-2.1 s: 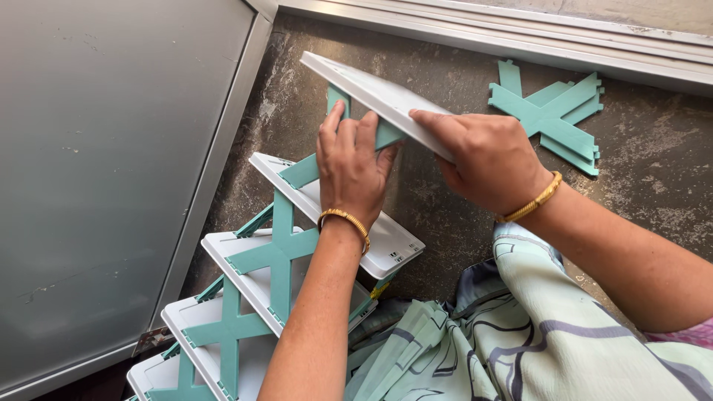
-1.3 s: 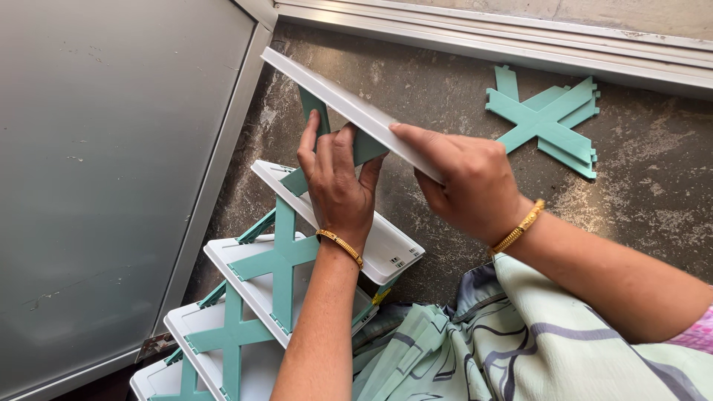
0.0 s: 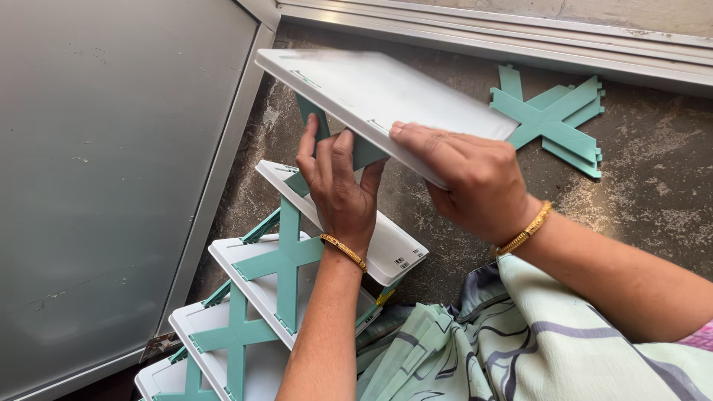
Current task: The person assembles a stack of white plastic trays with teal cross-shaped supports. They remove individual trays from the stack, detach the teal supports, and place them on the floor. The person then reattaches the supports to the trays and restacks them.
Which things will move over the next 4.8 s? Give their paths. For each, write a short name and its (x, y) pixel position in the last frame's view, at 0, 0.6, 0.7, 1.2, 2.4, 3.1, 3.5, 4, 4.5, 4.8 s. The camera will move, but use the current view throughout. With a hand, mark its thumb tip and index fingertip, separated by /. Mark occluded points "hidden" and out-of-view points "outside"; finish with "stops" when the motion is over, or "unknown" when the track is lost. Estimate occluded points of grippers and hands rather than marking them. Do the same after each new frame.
white square plastic tray: (384, 102) (421, 38) (422, 51) (357, 120) (429, 40) (478, 43) outside (635, 4) (653, 19) (667, 21)
left hand: (390, 153)/(355, 125) (391, 153)/(357, 129) (391, 153)/(357, 128) (391, 156)/(357, 127) (393, 160)/(361, 132) (393, 160)/(361, 129) (396, 161)/(364, 130) stops
right hand: (417, 153)/(393, 128) (411, 154)/(393, 135) (414, 152)/(394, 132) (422, 165)/(401, 130) (417, 155)/(397, 140) (562, 45)/(567, 17) (576, 60)/(557, 67) (619, 104)/(608, 101) (660, 131)/(659, 102) (662, 147)/(667, 100)

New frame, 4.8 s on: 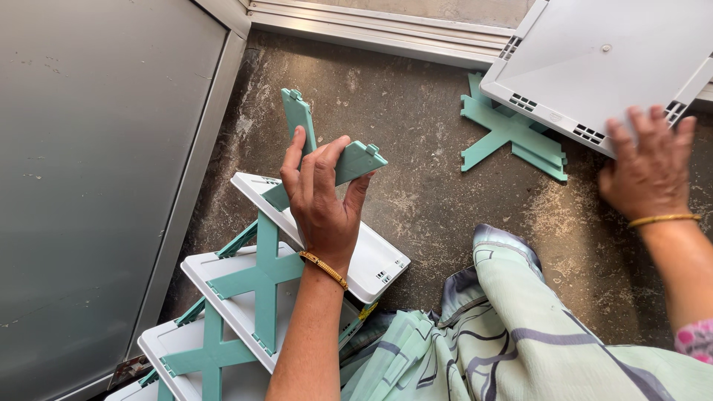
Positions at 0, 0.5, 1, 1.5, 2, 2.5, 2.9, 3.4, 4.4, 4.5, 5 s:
teal cross-shaped support: (310, 170) (308, 168) (306, 169) (325, 183) (330, 180) (352, 172) (344, 171) (333, 174) (318, 178) (323, 174) (349, 175)
pile of teal cross supports: (513, 129) (488, 115) (417, 98) (392, 138) stops
white and teal tray rack: (245, 307) (245, 307) (245, 307) (227, 371) outside outside outside outside outside stops
left hand: (376, 171)/(347, 141) (375, 169)/(345, 139) (373, 168)/(342, 138) (361, 220)/(307, 185) (365, 259)/(307, 209) (364, 273)/(316, 224) (372, 283)/(290, 230) (373, 283)/(290, 228) (373, 277)/(291, 222) stops
right hand: (608, 161)/(610, 120) (486, 155)/(520, 118) (411, 142)/(415, 104) (353, 170)/(348, 143) (348, 164)/(360, 146) (356, 184)/(365, 198) (341, 210)/(351, 214) (335, 215)/(349, 216) (328, 216)/(337, 203) (331, 213)/(341, 202) (347, 200)/(351, 201)

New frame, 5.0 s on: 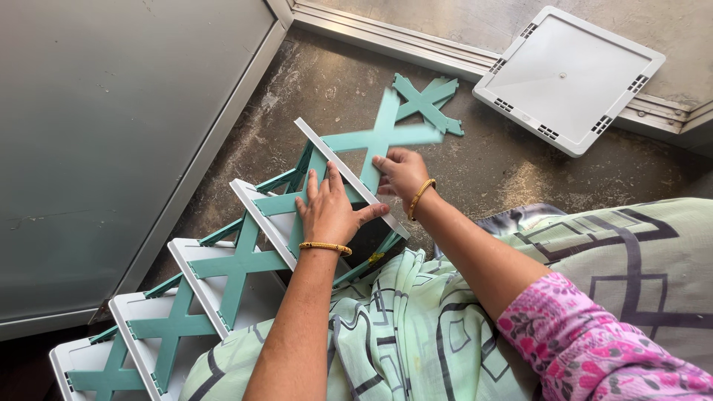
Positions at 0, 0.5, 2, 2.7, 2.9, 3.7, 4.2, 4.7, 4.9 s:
teal cross-shaped support: (380, 138) (379, 146) (368, 124) (367, 124) (380, 135) (380, 138) (379, 141) (379, 141) (372, 150)
right hand: (374, 157)/(374, 161) (375, 159)/(373, 168) (369, 154)/(373, 149) (370, 152)/(376, 143) (376, 154)/(374, 157) (376, 154)/(375, 157) (364, 164)/(371, 157) (366, 165)/(369, 157) (366, 165)/(364, 165)

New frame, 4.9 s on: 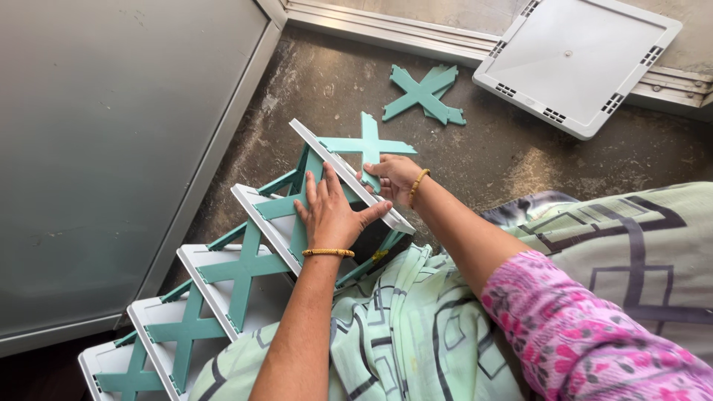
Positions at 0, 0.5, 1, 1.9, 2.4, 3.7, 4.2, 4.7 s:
teal cross-shaped support: (370, 146) (350, 108) (377, 132) (359, 112) (374, 141) (372, 118) (345, 113) (436, 153)
right hand: (365, 161)/(363, 161) (360, 152)/(368, 128) (370, 156)/(370, 153) (360, 158)/(369, 141) (367, 161)/(368, 159) (365, 158)/(369, 147) (356, 154)/(364, 138) (419, 169)/(418, 170)

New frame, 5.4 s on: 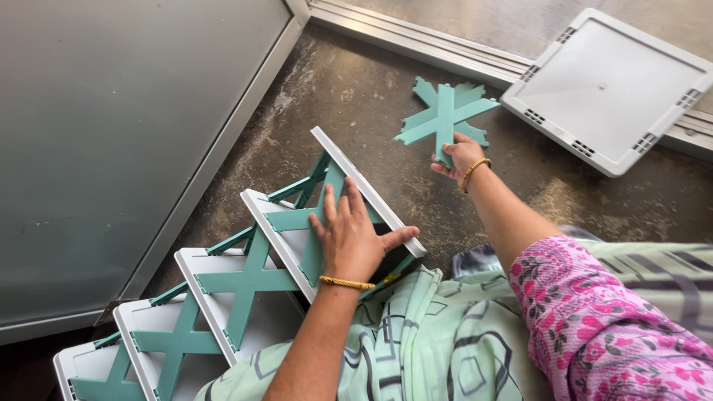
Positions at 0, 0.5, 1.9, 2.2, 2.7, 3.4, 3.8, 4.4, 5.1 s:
teal cross-shaped support: (446, 118) (450, 110) (437, 131) stops
white and teal tray rack: (231, 292) (226, 284) (217, 308) (221, 307) (220, 297) (238, 305) (233, 309) (236, 302) (229, 301)
left hand: (418, 234)/(344, 179) (420, 234)/(340, 181) (335, 228)/(300, 194) (299, 225)/(233, 212) (293, 209)/(253, 203) (285, 207)/(274, 228) (312, 205)/(283, 192) (415, 203)/(379, 177) (402, 207)/(384, 179)
right hand: (445, 144)/(442, 133) (449, 132)/(456, 123) (385, 199)/(401, 189) (383, 163)/(399, 169) (338, 155)/(367, 129) (423, 190)/(419, 180) (408, 224)/(408, 181) (412, 206)/(421, 191) (417, 213)/(408, 186)

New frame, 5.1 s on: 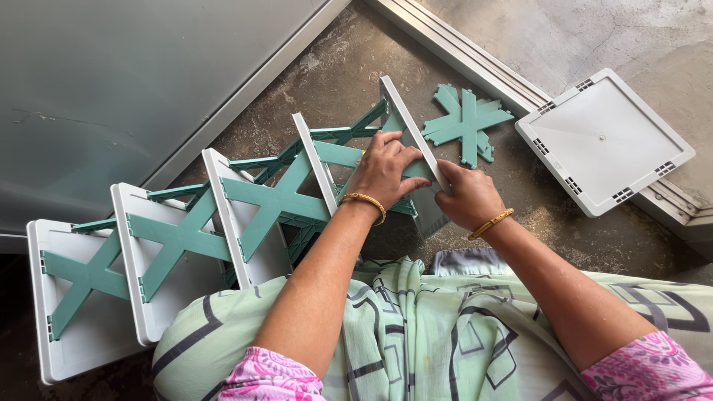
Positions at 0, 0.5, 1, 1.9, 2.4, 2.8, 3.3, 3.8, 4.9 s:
white and teal tray rack: (239, 223) (241, 226) (232, 228) (242, 229) (230, 226) (247, 227) (259, 220) stops
left hand: (428, 184)/(419, 155) (435, 187)/(418, 156) (430, 195)/(415, 162) (337, 144)/(311, 157) (309, 125)/(301, 147) (356, 153)/(341, 165) (371, 171)/(359, 180) (365, 165)/(344, 196) (364, 180)/(354, 177)
right hand: (439, 193)/(436, 169) (436, 185)/(443, 176) (450, 187)/(449, 167) (424, 170)/(433, 164) (431, 165)/(436, 151) (442, 158)/(447, 142) (444, 170)/(448, 161) (445, 128)/(453, 107) (446, 161)/(445, 150)

